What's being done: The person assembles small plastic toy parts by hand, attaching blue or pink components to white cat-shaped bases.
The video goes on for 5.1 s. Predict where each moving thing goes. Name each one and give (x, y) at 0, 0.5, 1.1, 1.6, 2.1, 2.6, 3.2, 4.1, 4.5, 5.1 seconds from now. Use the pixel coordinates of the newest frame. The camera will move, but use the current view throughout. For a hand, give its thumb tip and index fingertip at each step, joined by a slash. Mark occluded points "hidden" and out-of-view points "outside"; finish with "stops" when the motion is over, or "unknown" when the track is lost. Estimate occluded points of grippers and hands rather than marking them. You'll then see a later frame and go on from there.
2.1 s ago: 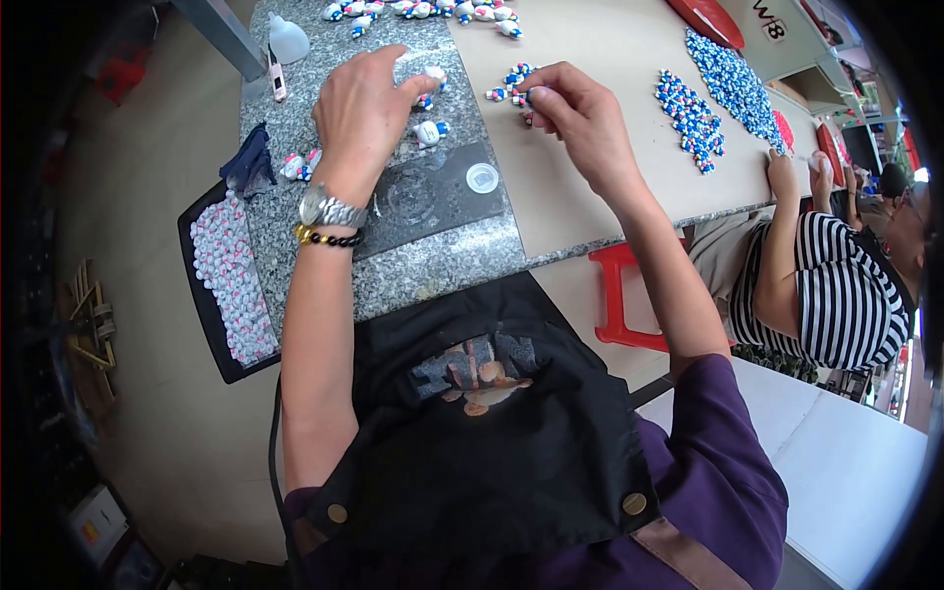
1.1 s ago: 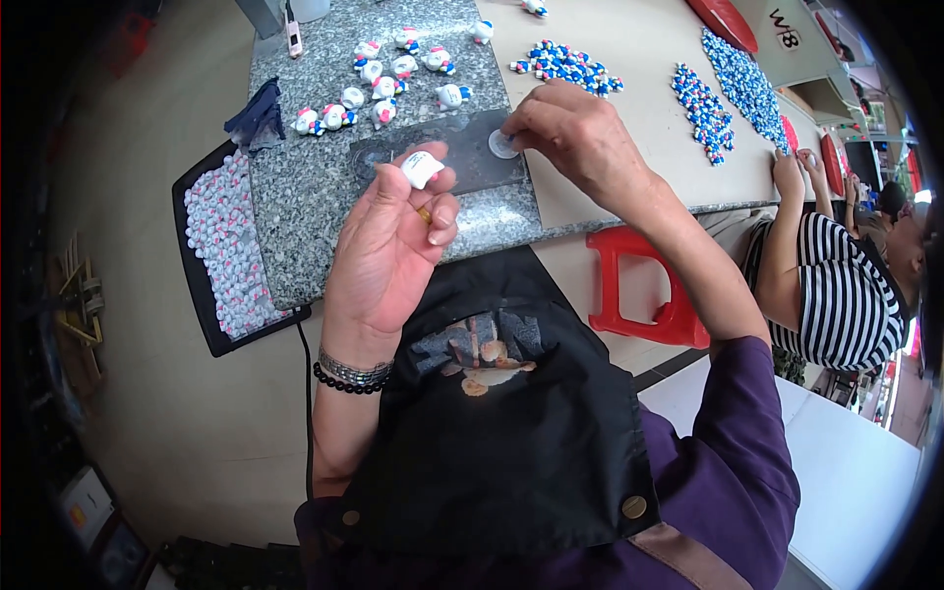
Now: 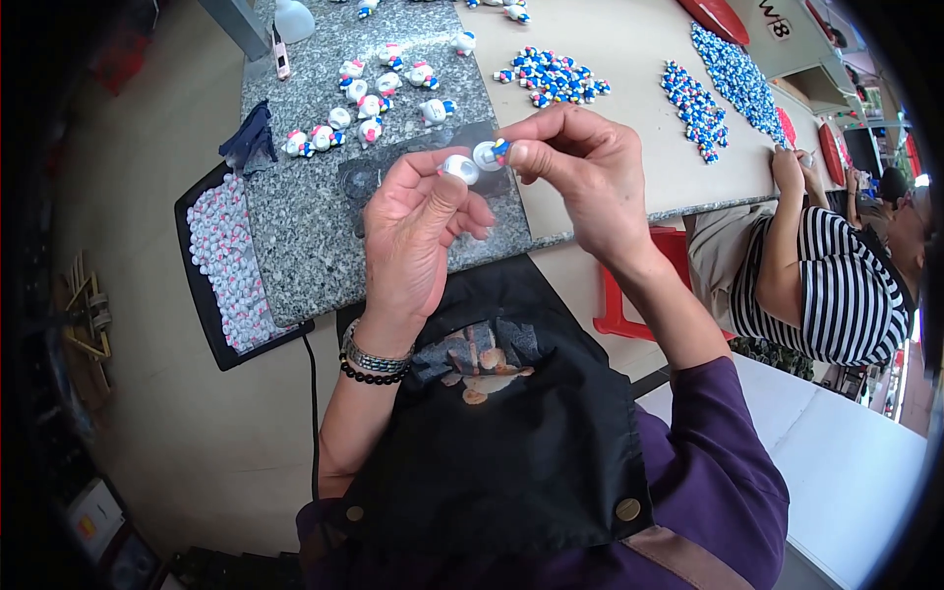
white cat-shaped toy head: (459, 170) (467, 177) (394, 52) hidden hidden hidden hidden hidden hidden hidden
small blue toy body: (500, 149) (486, 177) hidden hidden hidden hidden hidden hidden hidden hidden
bunch of assembled cat toys: (366, 102) (366, 102) (366, 102) (366, 102) (366, 102) (366, 102) (366, 102) (366, 102) (366, 102) (381, 69)
handful of white cat-shaped toy heads: hidden hidden hidden hidden hidden hidden hidden hidden (320, 427) (321, 319)
left hand: (455, 169)/(466, 158) (475, 186)/(464, 172) (405, 57)/(385, 54) (376, 50)/(346, 59) (395, 390)/(389, 391) (247, 247)/(234, 245) (270, 251)/(262, 245) (239, 291)/(247, 292) (326, 415)/(327, 423) (297, 297)/(324, 313)
right hand: (506, 146)/(502, 137) (491, 181)/(494, 168) (574, 67)/(577, 34) (503, 141)/(482, 80) (578, 103)/(573, 59) (580, 99)/(592, 62) (577, 98)/(596, 70) (575, 104)/(590, 70) (594, 100)/(592, 77) (322, 174)/(286, 178)

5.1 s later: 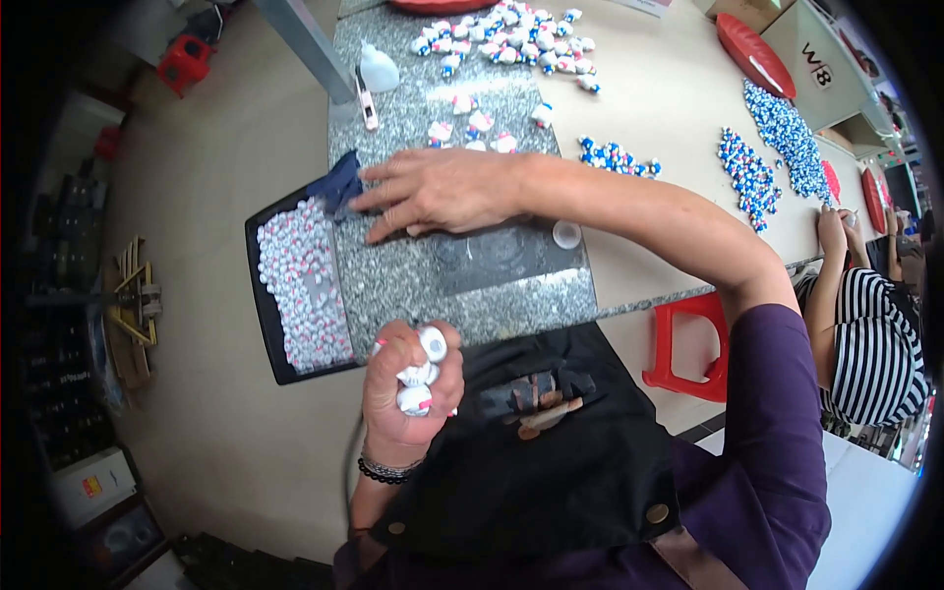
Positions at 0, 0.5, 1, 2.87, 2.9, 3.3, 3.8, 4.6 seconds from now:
bunch of assembled cat toys: (469, 136) (447, 116) (516, 75) (523, 67) stops
handful of white cat-shaped toy heads: (419, 372) (363, 183) (439, 161) (446, 170) stops
white cat-shaped toy head: hidden hidden hidden (399, 186) (404, 189) (537, 287) (561, 306) (529, 281)
white cat-shaped toy head: hidden hidden hidden (377, 226) (382, 232) (516, 333) (546, 346) (499, 358)
white cat-shaped toy head: hidden hidden hidden (413, 224) (420, 230) (533, 354) (530, 363) (524, 377)
small blue toy body: hidden hidden hidden (622, 192) (623, 192) (604, 244) (588, 272) hidden
left hand: (394, 348)/(415, 363) (397, 162)/(392, 179) (457, 160)/(438, 160) (366, 165)/(382, 158) (374, 172)/(389, 162) (540, 248)/(557, 258) (566, 258)/(582, 273) (502, 268)/(546, 258)
right hand: (412, 230)/(378, 229) (463, 168)/(452, 158) (541, 143)/(519, 131) (621, 204)/(620, 191) (622, 204)/(622, 190) (610, 252)/(611, 236) (586, 284)/(594, 263) (580, 230)/(576, 224)

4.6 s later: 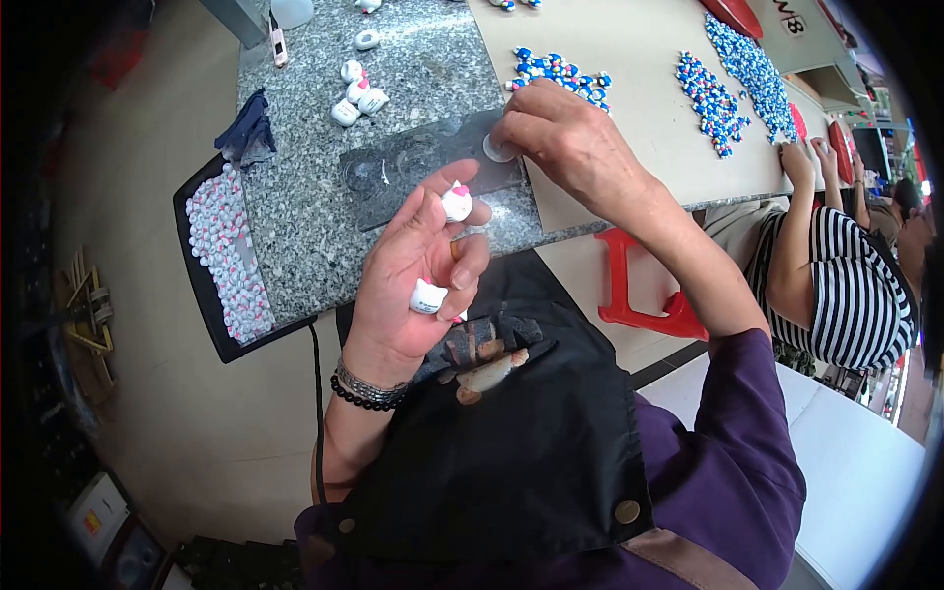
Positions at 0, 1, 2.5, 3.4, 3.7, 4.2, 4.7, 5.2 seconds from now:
white cat-shaped toy head: (457, 202) (460, 167) (413, 96) stops
white cat-shaped toy head: (428, 296) (438, 264) hidden (415, 145) (408, 162) (424, 167) (458, 153) (473, 168)
white cat-shaped toy head: (460, 316) hidden hidden (419, 223) (423, 272) (438, 273) (443, 258) hidden
small blue toy body: hidden (512, 132) (427, 102) (429, 92) stops
small blue toy body: hidden hidden (594, 115) (543, 118) (509, 137) (506, 134) (503, 130) (492, 165)
left hand: (421, 187)/(476, 174) (438, 154)/(473, 151) (414, 98)/(402, 84) (391, 141)/(421, 122) (363, 159)/(423, 146) (393, 158)/(430, 152) (440, 150)/(468, 144) (475, 168)/(475, 158)
right hand: (517, 142)/(512, 135) (521, 128)/(518, 126) (605, 113)/(613, 100) (539, 123)/(542, 113) (512, 148)/(520, 124) (510, 162)/(520, 143) (508, 132)/(515, 130) (494, 178)/(512, 163)

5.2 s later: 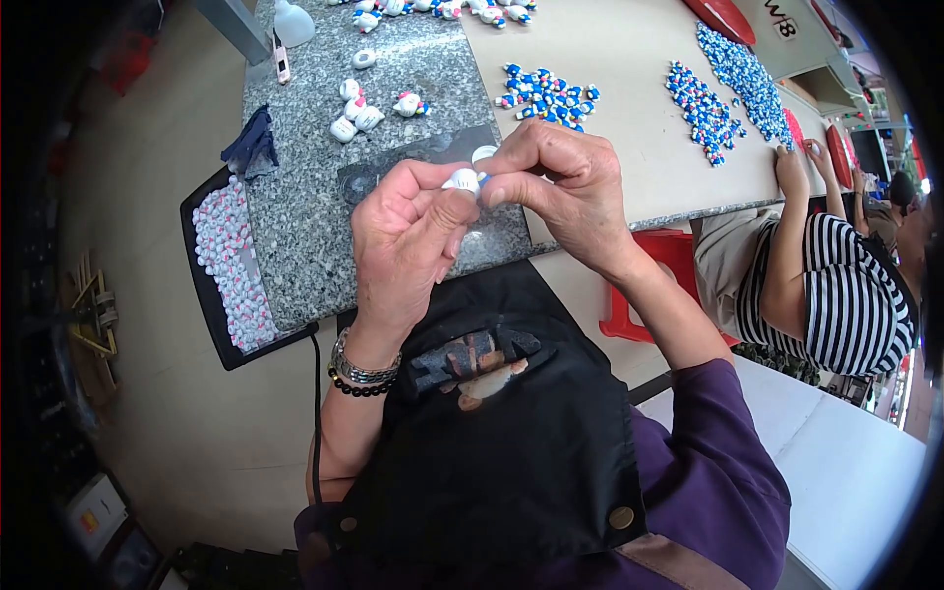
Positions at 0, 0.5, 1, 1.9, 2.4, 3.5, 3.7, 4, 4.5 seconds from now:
white cat-shaped toy head: (463, 183) (454, 134) (386, 81) (403, 66) stops
white cat-shaped toy head: hidden hidden hidden (387, 183) (396, 185) (431, 171) (432, 177) (428, 173) (449, 178)
small blue toy body: (482, 180) (478, 140) (392, 94) (417, 73) stops
small blue toy body: hidden hidden (548, 104) (503, 141) hidden (481, 151) (476, 156) (489, 147) (466, 180)
left hand: (462, 183)/(465, 173) (465, 138)/(462, 125) (383, 80)/(370, 62) (374, 183)/(390, 144) (347, 186)/(416, 170) (412, 162)/(448, 144) (407, 170)/(435, 147) (393, 167)/(433, 151) (419, 167)/(463, 163)
right hand: (481, 193)/(499, 178) (502, 158)/(492, 116) (585, 104)/(575, 99) (514, 142)/(510, 129) (513, 171)/(500, 162) (485, 144)/(482, 137) (482, 149)/(478, 140) (493, 148)/(493, 136) (476, 182)/(490, 169)

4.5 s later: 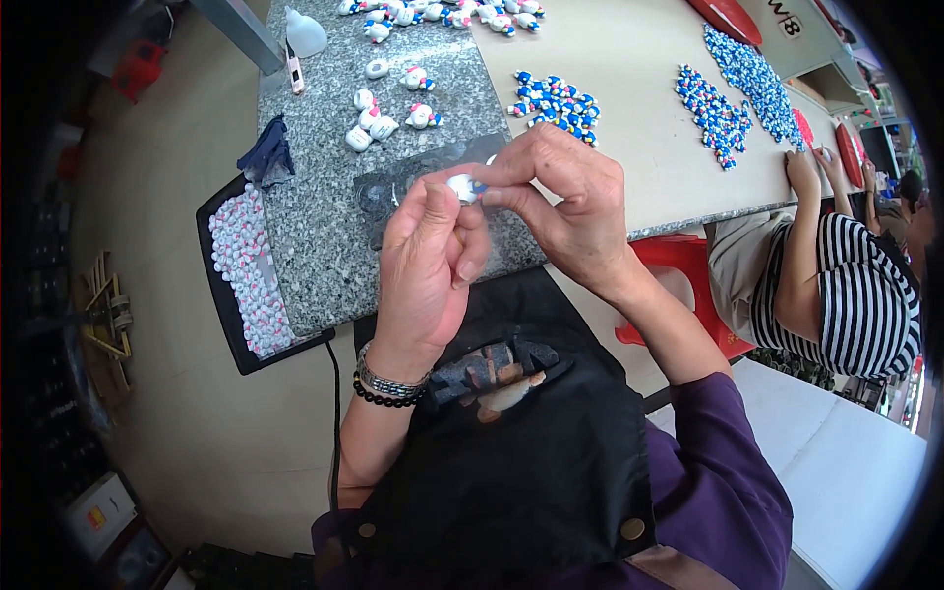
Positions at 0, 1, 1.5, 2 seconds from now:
white cat-shaped toy head: (462, 187) (447, 87) (435, 90) (435, 90)
small blue toy body: (479, 189) (458, 120) (448, 86) (448, 86)
left hand: (433, 177)/(476, 172) (463, 93)/(439, 76) (402, 134)/(353, 66) (390, 136)/(379, 101)
right hand: (489, 191)/(501, 179) (602, 116)/(583, 88) (600, 119)/(591, 103) (604, 124)/(598, 103)

